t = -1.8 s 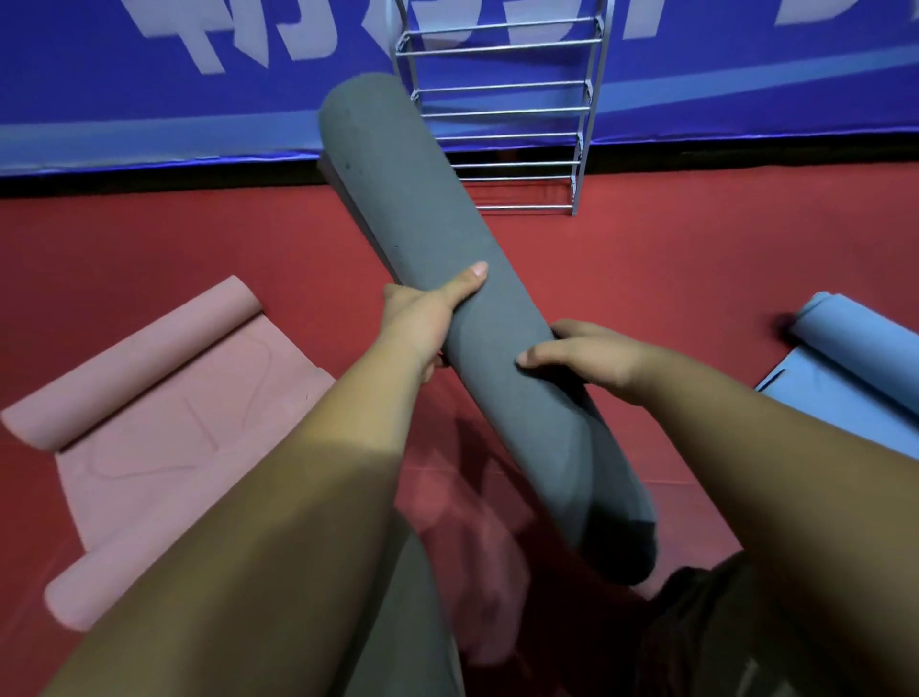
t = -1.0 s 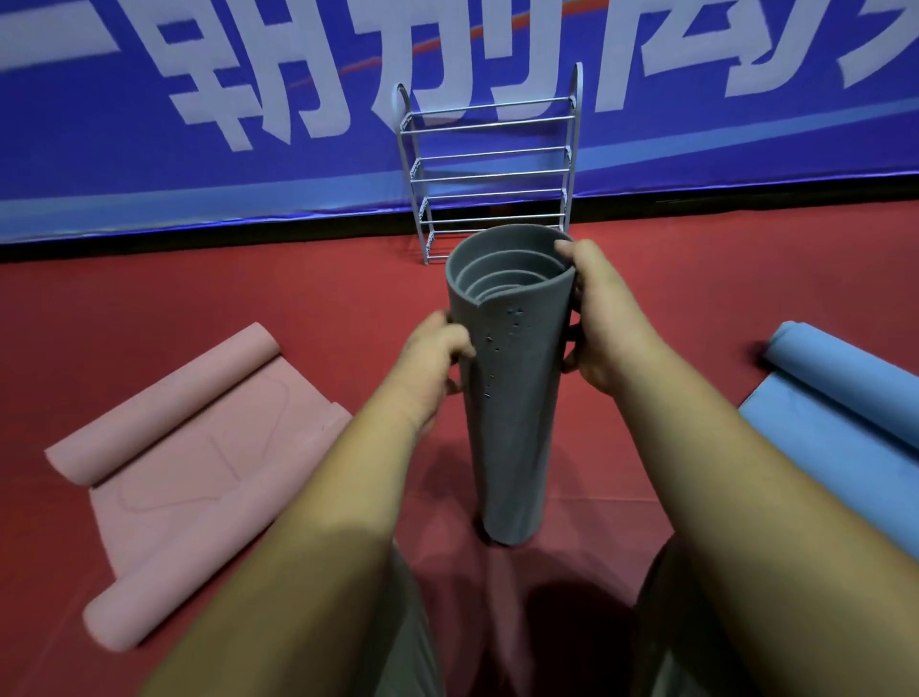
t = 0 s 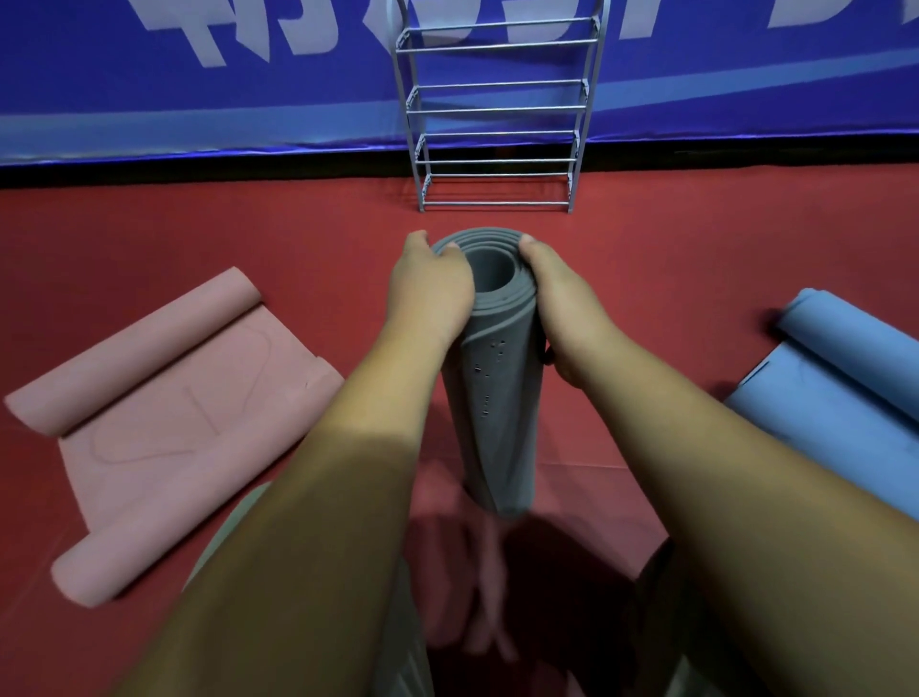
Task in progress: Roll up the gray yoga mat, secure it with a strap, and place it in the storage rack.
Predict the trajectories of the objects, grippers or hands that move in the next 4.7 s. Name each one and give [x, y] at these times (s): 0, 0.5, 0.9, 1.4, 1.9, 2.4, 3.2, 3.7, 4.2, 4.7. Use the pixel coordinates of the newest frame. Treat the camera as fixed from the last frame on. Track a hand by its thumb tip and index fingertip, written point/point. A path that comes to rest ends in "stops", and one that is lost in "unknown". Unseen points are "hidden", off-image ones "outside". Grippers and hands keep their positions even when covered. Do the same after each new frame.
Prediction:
gray yoga mat: [492, 371] [490, 370] [491, 357] [481, 349] [482, 349] [453, 358] [417, 392] [183, 541] [180, 640] [174, 666]
left hand: [445, 247]/[431, 234] [463, 283]/[471, 254] [466, 277]/[476, 246] [446, 266]/[456, 239] [452, 238]/[453, 254] [416, 265]/[420, 241] [379, 313]/[384, 292] [100, 527]/[113, 485] outside outside
right hand: [523, 235]/[491, 272] [504, 258]/[501, 287] [503, 245]/[496, 279] [500, 350]/[527, 226] [485, 334]/[489, 265] [466, 279]/[440, 284] [396, 318]/[428, 303] [71, 540]/[107, 485] outside/[49, 685] outside

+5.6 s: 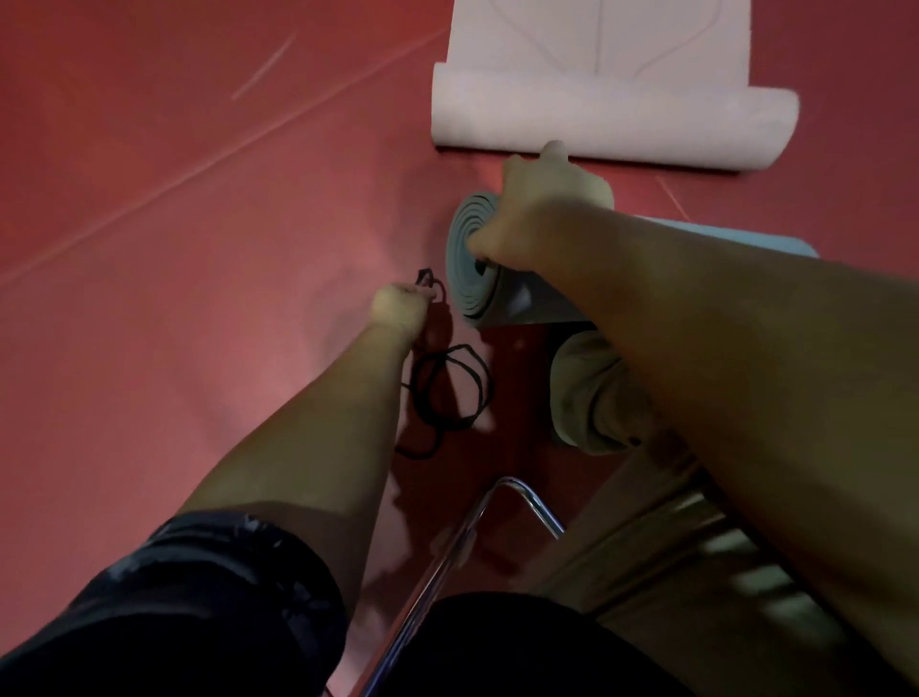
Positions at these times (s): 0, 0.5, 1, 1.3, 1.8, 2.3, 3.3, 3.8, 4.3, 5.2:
gray yoga mat: [610, 266] [764, 228] outside outside outside outside outside outside outside outside
black elastic loop strap: [429, 286] [626, 277] hidden hidden hidden hidden outside outside outside outside
left hand: [429, 305]/[429, 309] [622, 191]/[640, 168] outside outside outside outside outside outside outside outside
right hand: [483, 228]/[514, 187] [799, 128]/[844, 110] outside outside outside outside outside outside outside outside

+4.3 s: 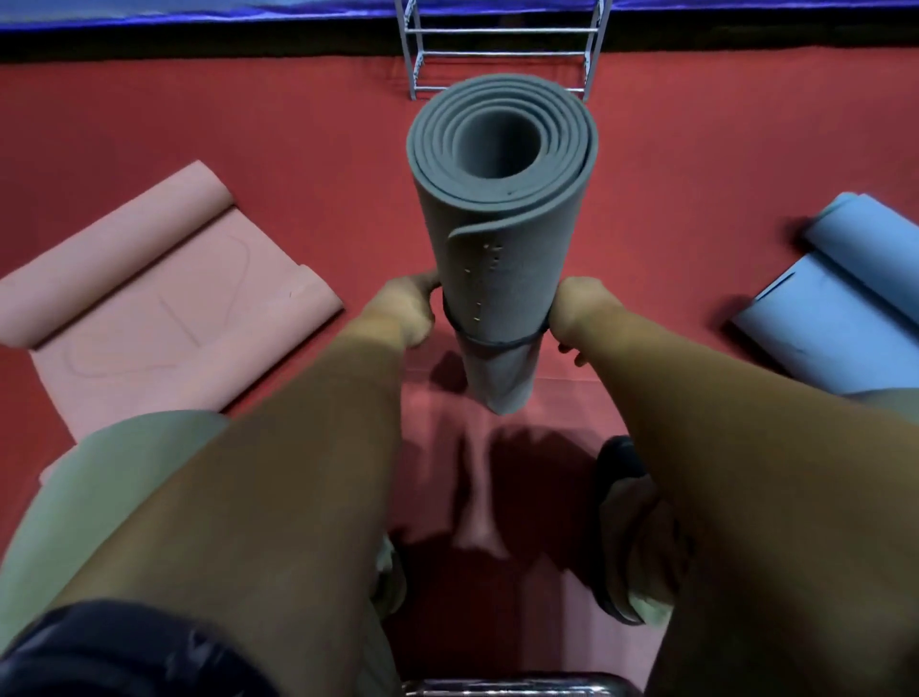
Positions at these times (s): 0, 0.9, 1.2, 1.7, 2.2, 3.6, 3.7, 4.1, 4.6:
gray yoga mat: [500, 259] [505, 247] [502, 242] [503, 241] [510, 245] [511, 205] [512, 183] [534, 119] outside
black elastic loop strap: [495, 342] [501, 328] [501, 327] [501, 327] [507, 329] [508, 254] [509, 228] [527, 169] [600, 43]
left hand: [421, 322]/[448, 301] [448, 319]/[454, 285] [442, 302]/[460, 276] [443, 280]/[470, 266] [454, 275]/[473, 272] [490, 61]/[488, 81] [496, 38]/[498, 63] [535, 20]/[509, 43] outside/[532, 4]
right hand: [556, 312]/[552, 312] [552, 322]/[549, 317] [552, 298]/[544, 303] [560, 292]/[552, 287] [560, 290]/[553, 293] [533, 36]/[529, 75] [539, 19]/[532, 64] [566, 33]/[564, 63] outside

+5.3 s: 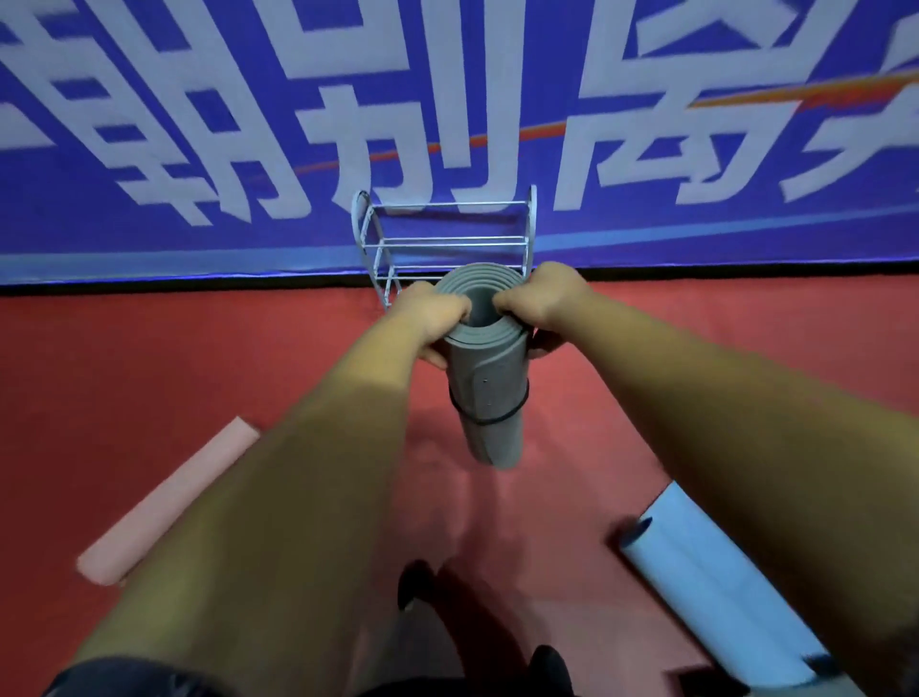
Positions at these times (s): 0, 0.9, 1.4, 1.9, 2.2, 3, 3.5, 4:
gray yoga mat: [488, 374] [467, 108] [493, 107] [505, 187] [503, 205] [498, 216] [506, 241] [504, 243]
black elastic loop strap: [490, 418] [460, 139] [491, 131] [503, 208] [502, 218] hidden hidden hidden
left hand: [466, 319]/[457, 317] [425, 10]/[427, 8] [476, 25]/[472, 24] [497, 135]/[490, 137] [494, 150]/[489, 152] [484, 171]/[478, 171] [492, 201]/[486, 202] [488, 203]/[483, 203]
right hand: [503, 313]/[516, 321] outside/[463, 4] [497, 10]/[505, 22] [516, 125]/[520, 127] [508, 150]/[520, 152] [503, 162]/[510, 166] [510, 193]/[519, 195] [510, 197]/[518, 199]

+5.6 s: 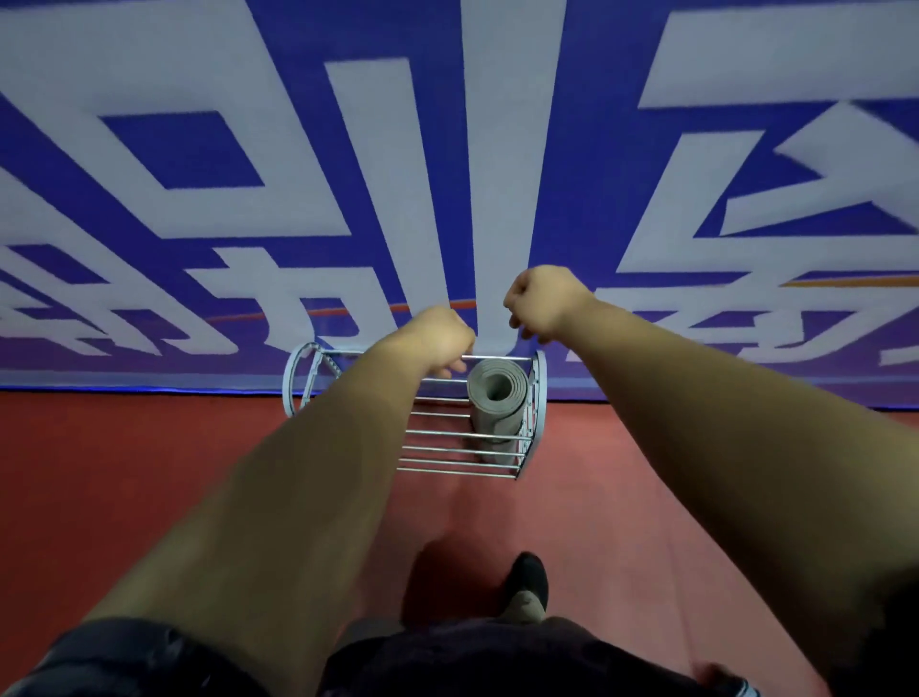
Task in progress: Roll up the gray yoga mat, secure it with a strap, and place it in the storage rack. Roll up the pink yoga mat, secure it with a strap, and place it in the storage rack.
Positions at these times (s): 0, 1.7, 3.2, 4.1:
left hand: [465, 340]/[468, 346] outside outside outside
right hand: [521, 302]/[514, 319] outside outside outside

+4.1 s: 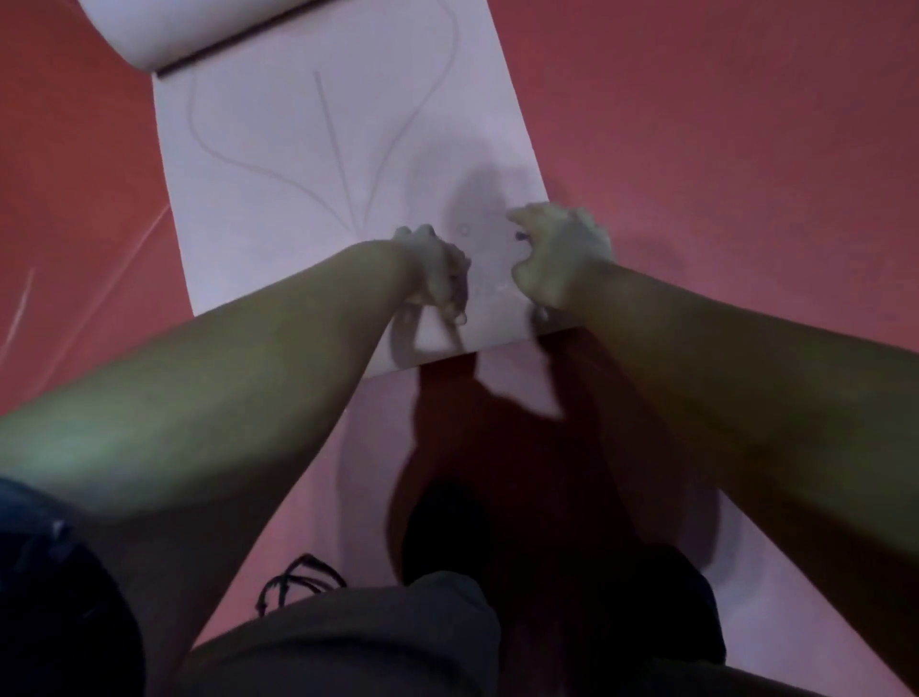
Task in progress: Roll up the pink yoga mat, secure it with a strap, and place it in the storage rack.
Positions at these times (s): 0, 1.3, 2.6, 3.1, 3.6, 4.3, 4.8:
pink yoga mat: [345, 172] [387, 186] [463, 222] [606, 281] [755, 342] [668, 307] [639, 280]
left hand: [466, 323]/[449, 294] [392, 515]/[409, 411] [383, 429]/[324, 403] unknown
right hand: [521, 267]/[516, 212] [695, 591]/[810, 386] [799, 404]/[749, 368] unknown

